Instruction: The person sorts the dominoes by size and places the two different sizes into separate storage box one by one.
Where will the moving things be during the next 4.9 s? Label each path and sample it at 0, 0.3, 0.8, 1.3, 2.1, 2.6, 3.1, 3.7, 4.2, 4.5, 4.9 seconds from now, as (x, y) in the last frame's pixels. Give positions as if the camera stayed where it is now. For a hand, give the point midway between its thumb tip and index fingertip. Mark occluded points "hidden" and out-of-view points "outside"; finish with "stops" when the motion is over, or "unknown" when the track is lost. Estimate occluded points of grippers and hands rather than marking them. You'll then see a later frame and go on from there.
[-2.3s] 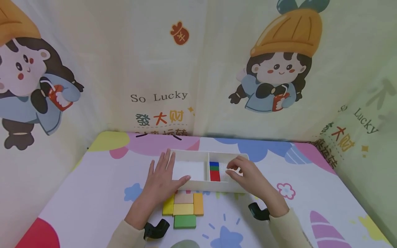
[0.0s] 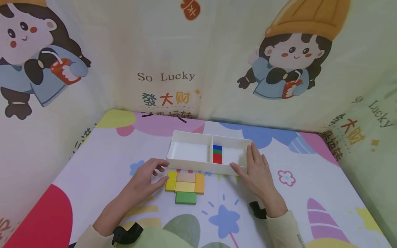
bright yellow domino: (171, 181) (172, 182) (168, 181) (166, 179) (165, 174) (174, 165) (187, 152) (203, 148) stops
left hand: (167, 173) (171, 184) (169, 182) (165, 179) (165, 176) (174, 167) (188, 153) (203, 149) (204, 149) stops

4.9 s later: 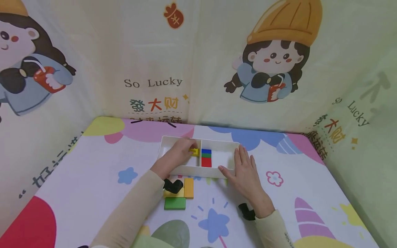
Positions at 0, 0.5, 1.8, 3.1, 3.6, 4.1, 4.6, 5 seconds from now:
left hand: (195, 153) (190, 153) (172, 179) (171, 183) (172, 183) (173, 183) (172, 185) (171, 186)

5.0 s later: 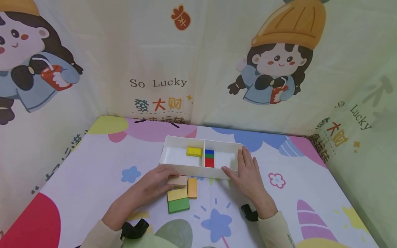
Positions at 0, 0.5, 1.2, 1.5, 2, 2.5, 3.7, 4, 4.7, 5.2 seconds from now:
natural wood domino: (177, 180) (179, 177) (185, 163) (189, 159) (190, 157) (192, 158) stops
left hand: (175, 184) (176, 180) (182, 165) (186, 160) (188, 157) (191, 157) (194, 158) (195, 157) (185, 158) (186, 167)

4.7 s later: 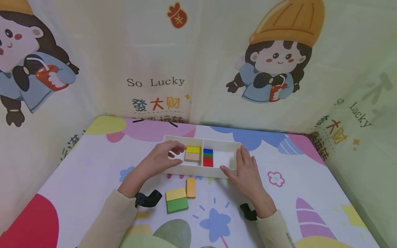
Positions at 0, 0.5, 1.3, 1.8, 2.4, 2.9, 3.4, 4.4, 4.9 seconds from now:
orange domino: (191, 188) (191, 188) (191, 188) (191, 189) (195, 188) (196, 186) (197, 187) (198, 182) (196, 179)
left hand: (183, 157) (184, 167) (191, 181) (190, 188) (193, 186) (193, 188) (196, 190) (195, 181) (194, 178)

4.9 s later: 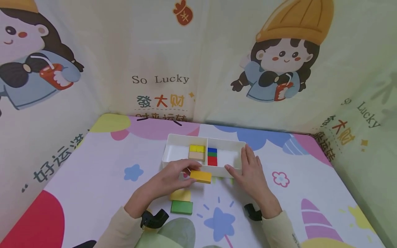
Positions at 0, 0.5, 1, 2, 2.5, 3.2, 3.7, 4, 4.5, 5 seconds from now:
orange domino: (200, 176) (197, 168) (194, 158) (197, 161) stops
left hand: (198, 176) (194, 170) (191, 159) (194, 162) (196, 160) (192, 156) (191, 168) (190, 181) (189, 189) (188, 195)

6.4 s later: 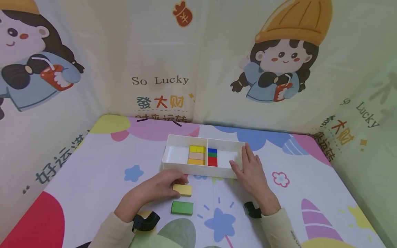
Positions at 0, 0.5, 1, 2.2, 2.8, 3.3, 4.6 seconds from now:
pale yellow domino: (182, 189) (183, 188) (185, 183) (181, 155) (184, 151) stops
left hand: (182, 192) (184, 190) (186, 186) (181, 156) (184, 152) stops

